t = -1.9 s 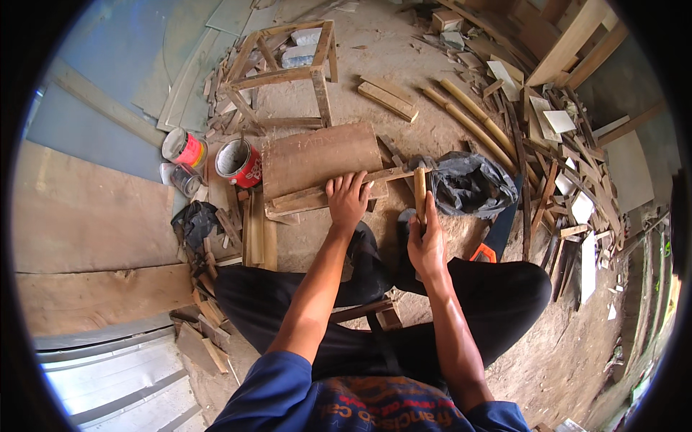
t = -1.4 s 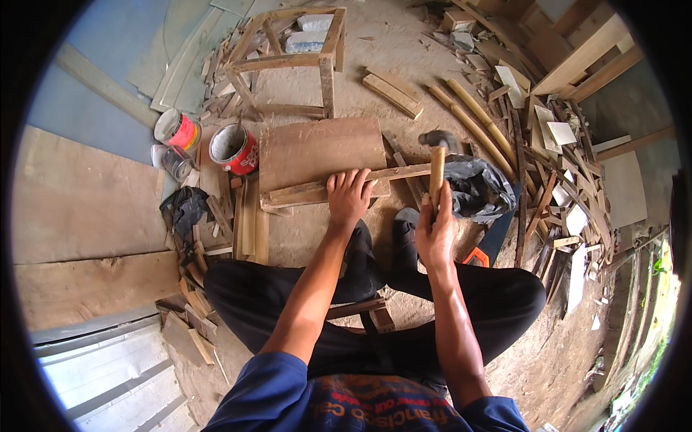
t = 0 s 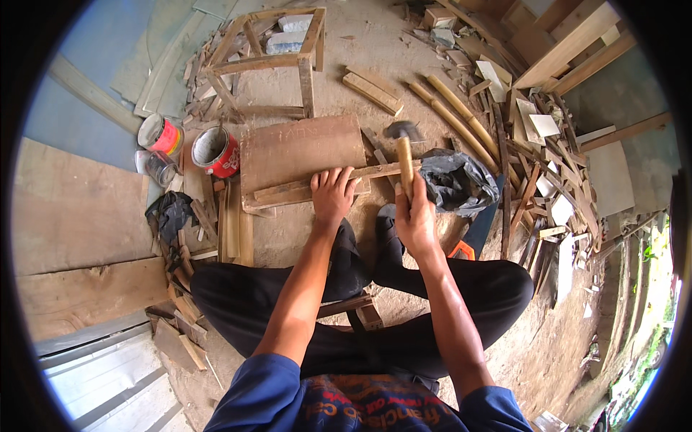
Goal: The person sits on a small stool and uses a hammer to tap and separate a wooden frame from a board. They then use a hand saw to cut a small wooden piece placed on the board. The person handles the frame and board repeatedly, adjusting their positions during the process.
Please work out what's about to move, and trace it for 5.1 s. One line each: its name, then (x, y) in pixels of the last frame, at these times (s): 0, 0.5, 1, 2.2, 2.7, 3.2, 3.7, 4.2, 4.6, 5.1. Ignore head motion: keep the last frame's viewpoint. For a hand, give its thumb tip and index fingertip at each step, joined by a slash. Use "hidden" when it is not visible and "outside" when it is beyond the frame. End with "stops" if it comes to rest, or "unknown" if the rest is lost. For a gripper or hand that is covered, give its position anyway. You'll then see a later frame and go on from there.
claw hammer with wooden handle: (407, 168) (422, 179) (379, 251) (374, 275) (375, 278) (390, 303) (394, 303) (383, 299) (374, 301) (366, 297)
long narrow wooden strip: (335, 180) (338, 180) (356, 173) (351, 199) (355, 211) (355, 243) (361, 242) (351, 248) (350, 252) (344, 250)
left hand: (357, 180)/(351, 167) (359, 180)/(353, 168) (350, 170)/(349, 166) (291, 179)/(283, 184) (302, 208)/(289, 207) (307, 248)/(281, 228) (310, 252)/(285, 235) (306, 264)/(285, 254) (304, 268)/(284, 259) (300, 265)/(280, 256)
right hand: (401, 196)/(412, 173) (415, 200)/(420, 191) (381, 271)/(374, 261) (387, 301)/(370, 280) (385, 307)/(374, 291) (399, 324)/(391, 305) (406, 326)/(398, 305) (391, 320)/(384, 306) (381, 319)/(379, 305) (370, 315)/(367, 303)

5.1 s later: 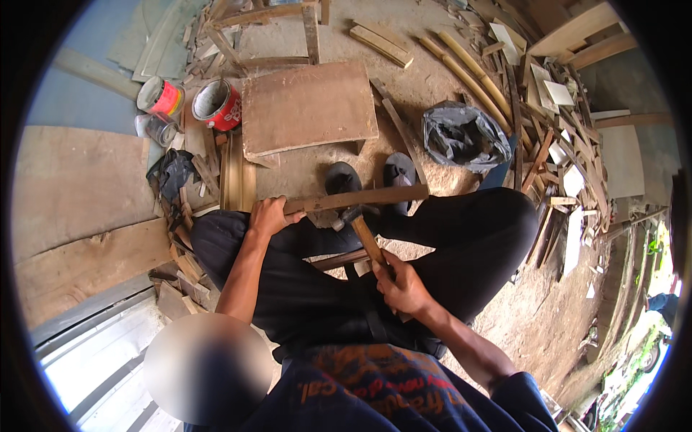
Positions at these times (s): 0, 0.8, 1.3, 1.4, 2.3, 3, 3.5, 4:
claw hammer with wooden handle: (371, 245) (358, 229) (373, 217) (374, 211) (436, 192) (403, 208) (413, 196) (411, 205)
long narrow wooden strip: (348, 199) (342, 182) (357, 165) (357, 160) (325, 100) stops
left hand: (303, 214)/(282, 206) (298, 201)/(275, 195) (315, 189)/(288, 186) (314, 185)/(288, 182) (304, 126)/(284, 125) (426, 168)/(423, 163) (424, 160)/(423, 146) (433, 177)/(421, 176)
right hand: (375, 264)/(373, 252) (359, 247)/(359, 242) (367, 231)/(364, 227) (369, 226)/(367, 221) (418, 220)/(426, 202) (393, 235)/(410, 215) (403, 228)/(414, 214) (402, 225)/(412, 214)

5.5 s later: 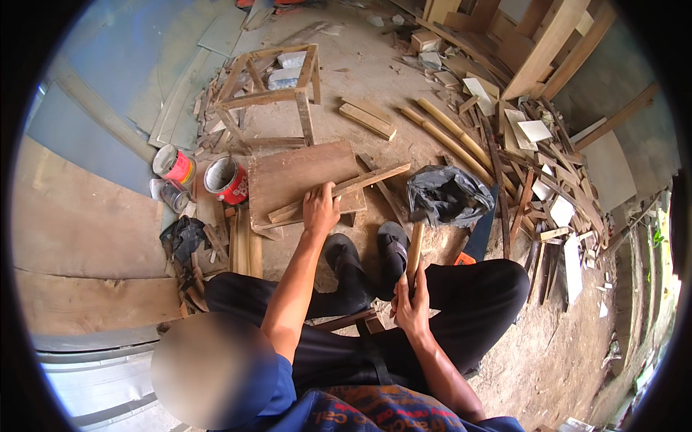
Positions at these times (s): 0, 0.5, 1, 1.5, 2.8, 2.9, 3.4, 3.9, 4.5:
claw hammer with wooden handle: (415, 253) (400, 183) (399, 198) (389, 202) (382, 198) (382, 198) (386, 261) (364, 279) (398, 262)
long narrow wooden strip: (339, 190) (336, 193) (337, 193) (326, 194) (332, 196) (334, 194) (342, 172) (337, 219) (364, 200)
left hand: (341, 197)/(334, 184) (343, 195)/(338, 184) (343, 196)/(338, 186) (350, 186)/(342, 176) (355, 189)/(348, 182) (355, 189)/(349, 181) (337, 176)/(341, 170) (335, 218)/(346, 208) (307, 225)/(295, 228)
right hand: (401, 278)/(411, 260) (399, 207)/(392, 211) (399, 216)/(397, 226) (390, 222)/(382, 237) (383, 221)/(386, 234) (385, 220)/(386, 233) (402, 273)/(388, 296) (391, 291)/(380, 320) (424, 280)/(408, 305)

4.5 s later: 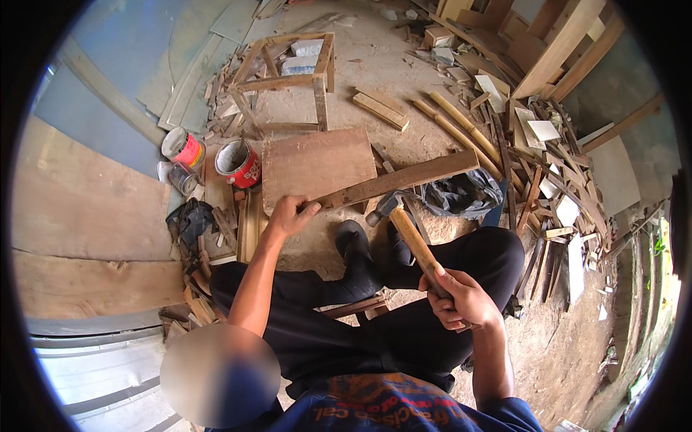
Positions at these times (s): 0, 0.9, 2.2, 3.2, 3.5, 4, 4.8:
claw hammer with wooden handle: (417, 245) (393, 249) (379, 243) (398, 240) (403, 260) (439, 243) (411, 246)
long narrow wooden strip: (381, 186) (371, 205) (355, 204) (332, 157) (332, 157) (332, 157) (322, 174)
left hand: (322, 208)/(309, 212) (325, 231)/(300, 227) (331, 230)/(306, 232) (402, 192)/(399, 188) (435, 228)/(435, 223) (426, 167)/(417, 146) (315, 178)/(323, 182)
right hand: (443, 264)/(425, 289) (408, 268)/(393, 290) (389, 257)/(378, 274) (392, 263)/(392, 276) (396, 259)/(392, 274) (427, 251)/(415, 262) (403, 257)/(394, 270)

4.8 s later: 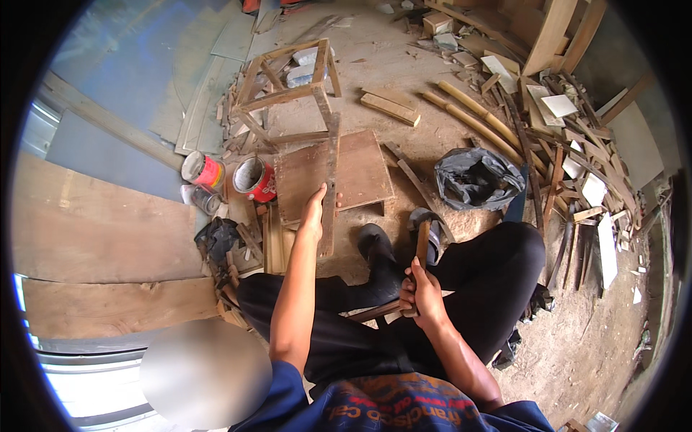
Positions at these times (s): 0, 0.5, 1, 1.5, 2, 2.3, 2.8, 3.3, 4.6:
claw hammer with wooden handle: (422, 248) (567, 179) (486, 256) (485, 254) (485, 254) (485, 254) hidden hidden hidden
long narrow wooden strip: (331, 184) (347, 170) (344, 196) (341, 80) (451, 96) (440, 103) (426, 90) (537, 127) (426, 60)
wooden stool frame: (288, 94) (288, 94) (288, 94) (288, 94) (288, 94) (287, 91) (274, 43) (301, 113) (311, 140)
left hand: (326, 187)/(334, 190) (340, 195)/(346, 191) (338, 224)/(338, 214) (355, 133)/(343, 110) (335, 81)/(316, 78) (325, 79)/(308, 82) (231, 31)/(228, 38) (217, 131)/(215, 136) (215, 99)/(236, 96)
right hand: (416, 260)/(409, 273) (545, 187)/(531, 194) (477, 265)/(482, 275) (381, 188)/(408, 145) (428, 208)/(432, 216) (426, 198)/(429, 203) (417, 204)/(417, 215) (528, 244)/(506, 214) (442, 89)/(410, 94)

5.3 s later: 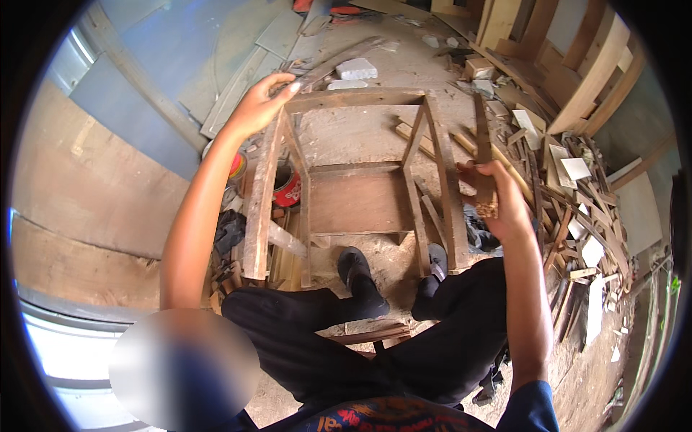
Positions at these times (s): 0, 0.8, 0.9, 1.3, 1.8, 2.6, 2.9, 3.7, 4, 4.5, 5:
long narrow wooden strip: (483, 151) (392, 204) (395, 206) (384, 213) (396, 217) (388, 207) (382, 209) (404, 209) stops
left hand: (297, 90)/(295, 82) (220, 194)/(258, 183) (220, 197)/(257, 186) (226, 212)/(250, 199) (244, 217)/(249, 196) (247, 223)/(246, 197) (249, 224)/(245, 199) (290, 232)/(287, 201) stops
right hand: (482, 167)/(468, 167) (490, 235)/(492, 201) (491, 237)/(493, 203) (478, 238)/(475, 206) (480, 226)/(477, 194) (477, 218)/(473, 186) (474, 221)/(472, 188) (450, 243)/(474, 182) (448, 246)/(472, 176) (457, 243)/(479, 173) (462, 244)/(475, 176)

